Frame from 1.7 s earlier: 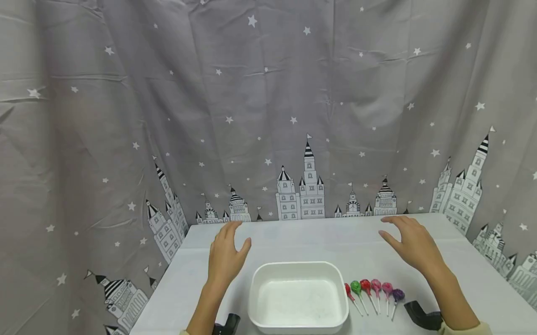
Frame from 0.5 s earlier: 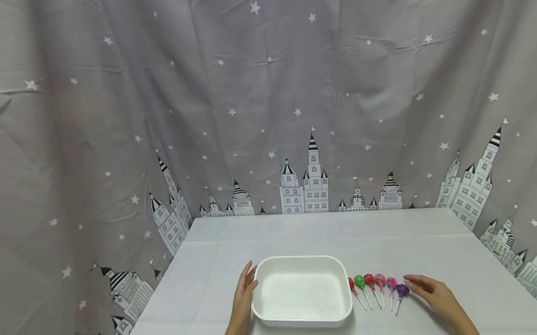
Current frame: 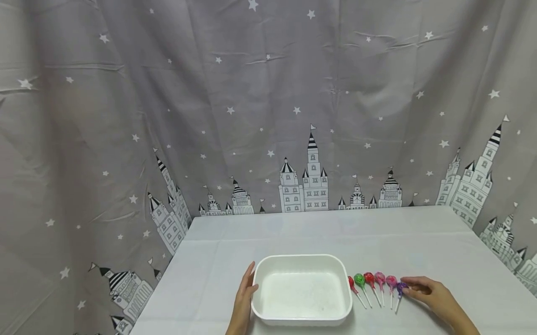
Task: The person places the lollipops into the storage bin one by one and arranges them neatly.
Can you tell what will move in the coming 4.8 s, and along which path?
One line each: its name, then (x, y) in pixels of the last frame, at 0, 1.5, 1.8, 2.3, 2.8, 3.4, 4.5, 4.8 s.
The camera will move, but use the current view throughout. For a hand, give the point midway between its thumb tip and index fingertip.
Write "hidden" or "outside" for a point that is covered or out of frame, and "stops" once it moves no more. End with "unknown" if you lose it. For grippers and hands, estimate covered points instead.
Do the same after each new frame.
purple lollipop: (402, 290) (402, 291) (404, 290) (406, 287) (395, 277) (366, 255) (294, 248) (284, 254)
right hand: (392, 284) (392, 286) (393, 286) (395, 284) (384, 272) (356, 252) (284, 246) (276, 251)

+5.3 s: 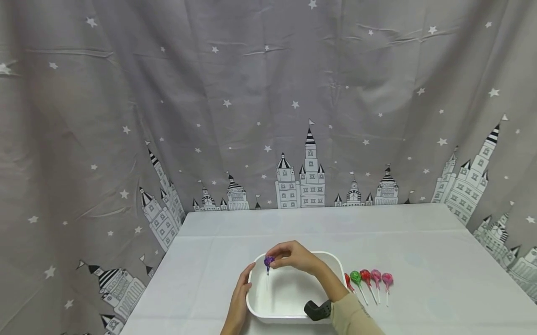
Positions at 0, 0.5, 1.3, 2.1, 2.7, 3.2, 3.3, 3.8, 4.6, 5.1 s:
purple lollipop: (268, 263) (266, 274) (268, 284) (267, 284) (262, 283) stops
right hand: (260, 260) (257, 271) (261, 281) (260, 282) (259, 280) (260, 275) (259, 273) (253, 267) (349, 241) (382, 257)

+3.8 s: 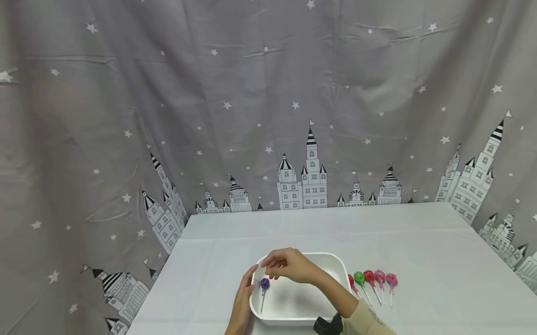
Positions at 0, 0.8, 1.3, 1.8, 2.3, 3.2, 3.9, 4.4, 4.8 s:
right hand: (256, 268) (351, 242) (385, 258) (384, 271) (379, 275) (379, 275) stops

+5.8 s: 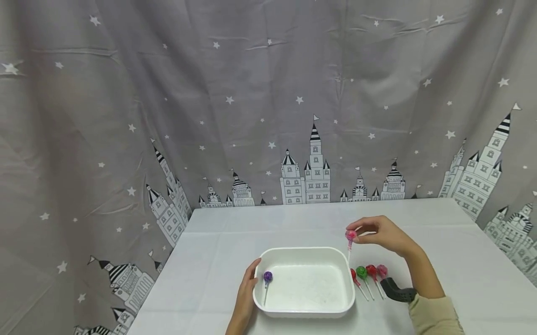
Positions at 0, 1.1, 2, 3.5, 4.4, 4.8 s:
pink lollipop: (351, 236) (278, 261) (277, 271) (277, 278) stops
right hand: (340, 235) (268, 258) (268, 269) stops

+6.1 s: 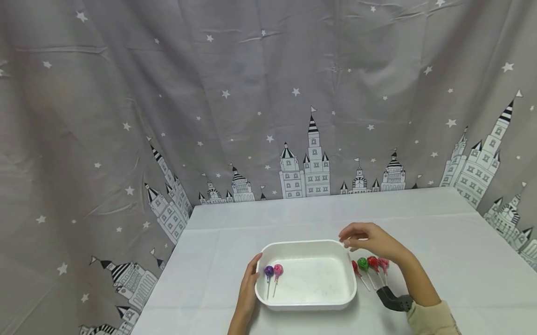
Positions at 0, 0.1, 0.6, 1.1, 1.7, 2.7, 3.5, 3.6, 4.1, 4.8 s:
pink lollipop: (384, 264) (384, 264) (384, 264) (384, 264) (382, 262) (385, 257) (360, 246) (354, 244) (324, 242) (292, 253)
right hand: (332, 241) (343, 239) (375, 240) (373, 255) (370, 260) (370, 254) (347, 244) (342, 242) (311, 241) (280, 252)

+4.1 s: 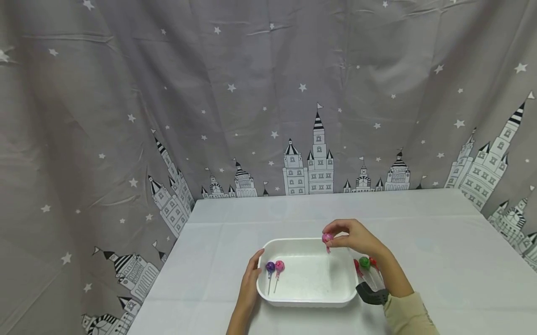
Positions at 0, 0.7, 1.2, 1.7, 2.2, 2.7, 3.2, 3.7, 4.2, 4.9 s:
pink lollipop: (327, 240) (295, 251) (289, 260) (289, 264) stops
right hand: (314, 239) (283, 249) (278, 259) (278, 262) (280, 265) (278, 265) (279, 263) (280, 263) (284, 259) (352, 240)

